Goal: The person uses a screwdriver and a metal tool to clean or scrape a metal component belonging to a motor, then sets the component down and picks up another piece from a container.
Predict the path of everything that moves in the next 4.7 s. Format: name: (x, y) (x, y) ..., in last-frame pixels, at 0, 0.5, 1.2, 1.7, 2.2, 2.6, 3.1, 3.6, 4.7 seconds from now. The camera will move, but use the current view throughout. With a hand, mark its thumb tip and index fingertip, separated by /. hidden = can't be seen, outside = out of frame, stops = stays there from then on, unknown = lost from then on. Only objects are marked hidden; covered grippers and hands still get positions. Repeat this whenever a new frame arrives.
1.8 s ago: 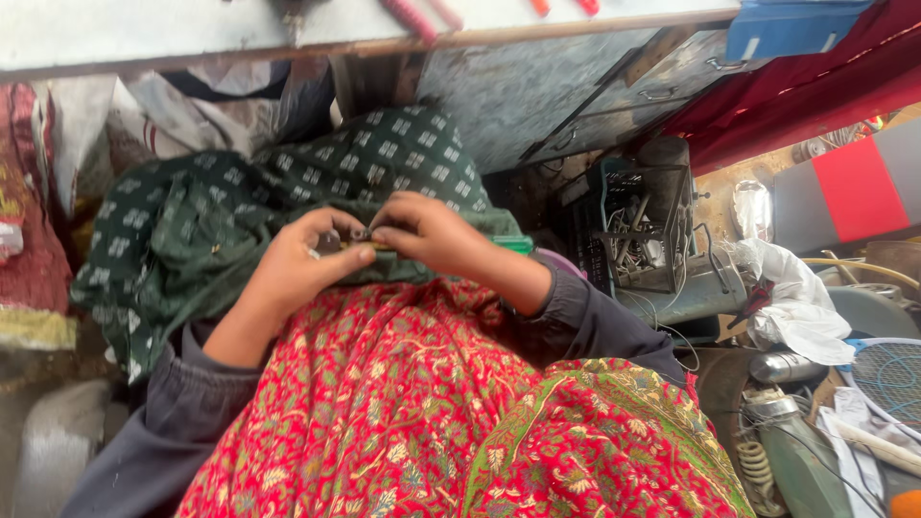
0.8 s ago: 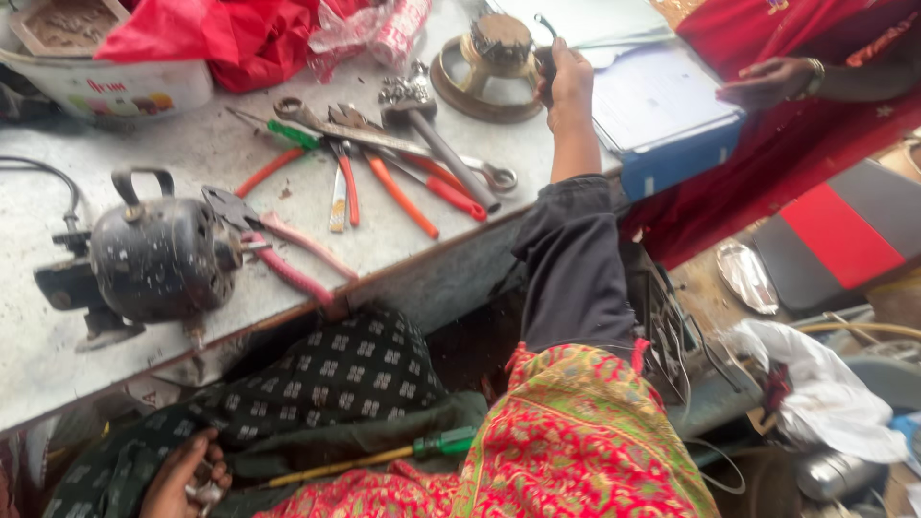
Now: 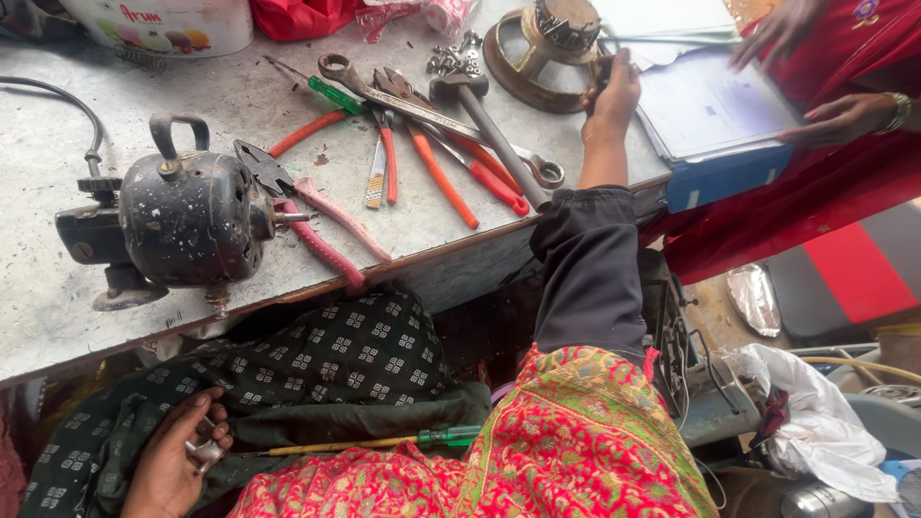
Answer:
silver forked metal bracket: (203, 453) (208, 446) (201, 445) (218, 420) (214, 436) (251, 444) (250, 429) (233, 475) (185, 477)
left hand: (200, 402)/(218, 394) (204, 395)/(222, 389) (199, 394)/(217, 390) (200, 385)/(221, 371) (196, 447)/(193, 431) (234, 473)/(239, 442) (211, 432)/(240, 429) (208, 478)/(237, 454) (201, 491)/(181, 451)
right hand: (632, 48)/(610, 62) (622, 49)/(615, 48) (589, 27)/(599, 37) (625, 55)/(631, 54) (363, 386)/(348, 359) (285, 416)/(281, 411) (284, 420)/(272, 411) (261, 475)/(238, 482) (277, 468)/(262, 441)

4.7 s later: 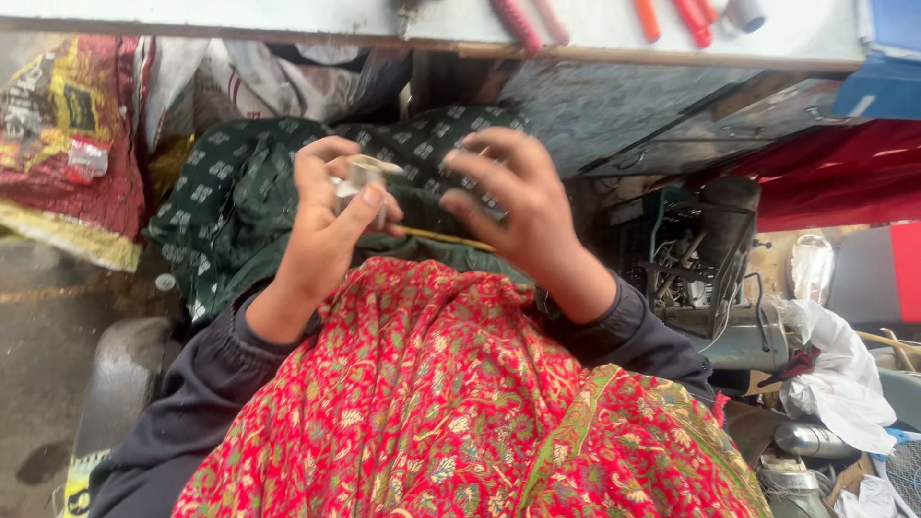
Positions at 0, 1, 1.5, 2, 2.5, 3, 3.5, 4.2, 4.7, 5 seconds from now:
silver forked metal bracket: (364, 177) (314, 166) (309, 169) (299, 175) (292, 174) (270, 177) (249, 211) (256, 241) (270, 225) (264, 238)
black electric motor: (409, 11) outside outside outside stops
flat steel blade with patterned end: outside outside outside outside outside (607, 17) (367, 257) (349, 279) (366, 257) (363, 267)
left hand: (377, 194)/(363, 153) (297, 148)/(306, 138) (274, 132)/(292, 120) (262, 125)/(279, 133) (264, 127)/(274, 134) (214, 125)/(242, 144) (174, 152)/(211, 171) (181, 173)/(211, 198) (230, 159)/(237, 191) (206, 166)/(222, 201)
right hand: (452, 199)/(459, 159) outside outside outside (599, 3)/outside (633, 77)/(648, 51) (464, 297)/(443, 269) (446, 339)/(410, 282) (473, 331)/(431, 267) (470, 340)/(425, 277)

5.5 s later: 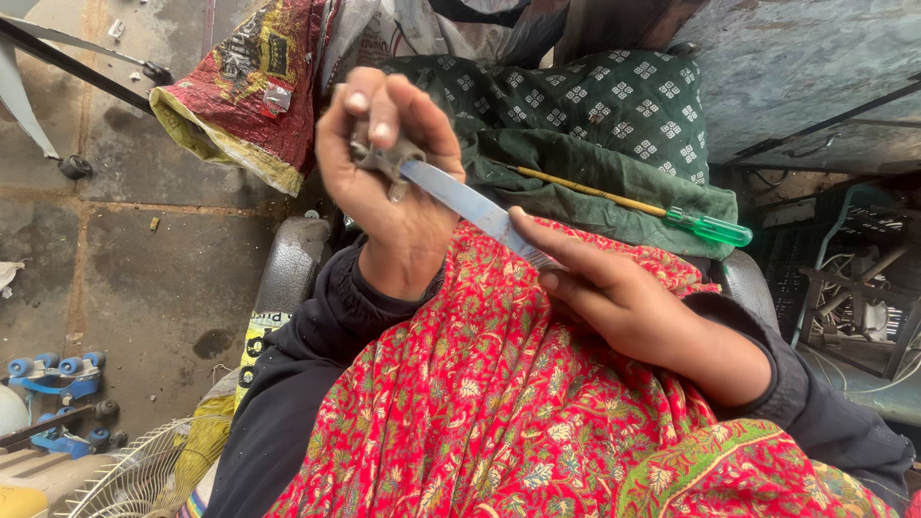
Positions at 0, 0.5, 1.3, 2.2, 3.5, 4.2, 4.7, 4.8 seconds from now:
silver forked metal bracket: (389, 158) (403, 153) (431, 147) (376, 107) (392, 108) (471, 184) (435, 180) (435, 181)
flat steel blade with patterned end: (472, 209) (481, 184) (511, 173) outside outside stops
left hand: (338, 83)/(356, 121) (338, 89)/(370, 113) (375, 85)/(400, 90) (314, 58)/(349, 66) (337, 89)/(371, 39) (509, 209)/(446, 83) (486, 189)/(441, 87) (482, 176)/(433, 80)
right hand: (551, 285)/(523, 214) (574, 263)/(541, 200) (585, 243)/(548, 179) (802, 18)/outside outside (544, 192)/(521, 156) (633, 53)/(629, 13) outside

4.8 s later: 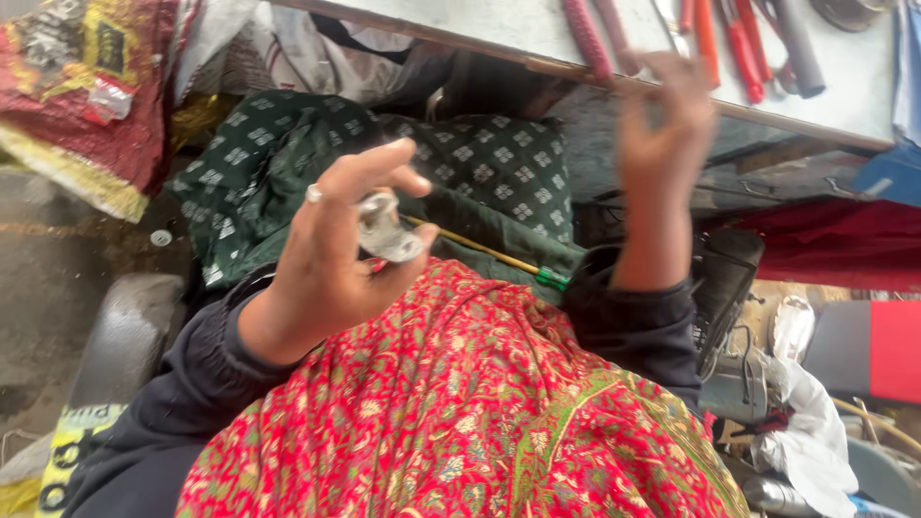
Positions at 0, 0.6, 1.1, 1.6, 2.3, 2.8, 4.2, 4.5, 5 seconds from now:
silver forked metal bracket: (384, 230) (414, 250) (363, 193) (344, 153) (301, 178) (336, 210) (347, 260) (349, 261) (364, 282)
small green-handled screwdriver: hidden hidden hidden hidden hidden (400, 253) (410, 282) (403, 278) (410, 282)
left hand: (427, 227)/(399, 138) (439, 283)/(419, 213) (395, 255)/(377, 153) (303, 126)/(334, 101) (285, 124)/(281, 139) (255, 146)/(330, 143) (283, 200)/(373, 166) (263, 191)/(367, 172) (330, 206)/(394, 166)
right hand: (628, 86)/(637, 55) (678, 116)/(673, 61) (660, 71)/(675, 38) outside outside (449, 309)/(412, 264) (434, 323)/(433, 290) (456, 337)/(445, 302) (456, 335)/(443, 294)

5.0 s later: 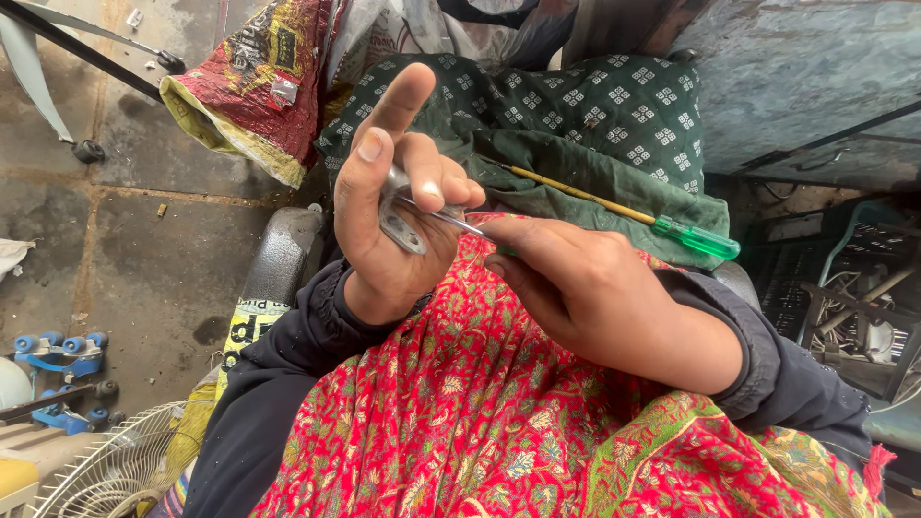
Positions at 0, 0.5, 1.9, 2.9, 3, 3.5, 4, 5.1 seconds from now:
silver forked metal bracket: (403, 211) (392, 198) (409, 98) (437, 105) (440, 114) (445, 111) (417, 165) (420, 154)
small green-handled screwdriver: (468, 227) (453, 219) (729, 11) outside outside outside outside hidden
red-handled knife: outside outside outside outside outside outside (596, 166) (457, 181)
left hand: (364, 134)/(424, 89) (363, 136)/(380, 70) (364, 79)/(398, 72) (442, 128)/(439, 71) (451, 137)/(450, 75) (459, 149)/(443, 68) (389, 165)/(446, 133) (347, 113)/(405, 89)
right hand: (503, 271)/(483, 223) (472, 250)/(464, 217) (712, 19)/outside outside outside outside (624, 199)/(614, 149) (521, 243)/(473, 187)

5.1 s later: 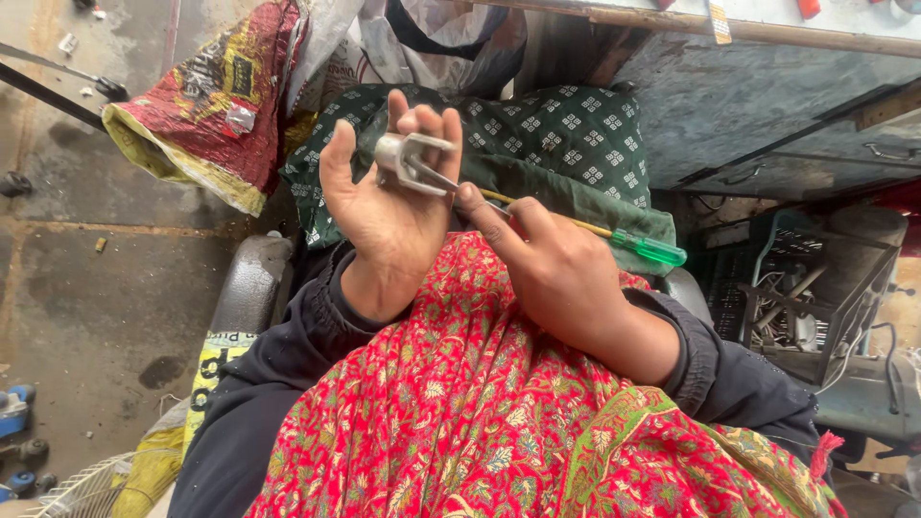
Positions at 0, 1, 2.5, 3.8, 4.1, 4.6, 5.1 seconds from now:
silver forked metal bracket: (409, 160) (426, 184) (452, 221) (487, 199) (474, 109) hidden hidden
red-handled knife: (449, 184) (464, 212) (593, 241) (583, 226) (628, 228) stops
left hand: (336, 120)/(392, 96) (374, 122)/(407, 150) (516, 207)/(489, 115) (529, 226)/(504, 100) (481, 100)/(474, 81) (552, 37)/(550, 16) (566, 38)/(561, 19)
right hand: (511, 243)/(464, 189) (484, 257)/(453, 208) (625, 280)/(613, 234) (640, 280)/(595, 221) (654, 271)/(631, 213) (638, 263)/(621, 221) (636, 267)/(615, 227)

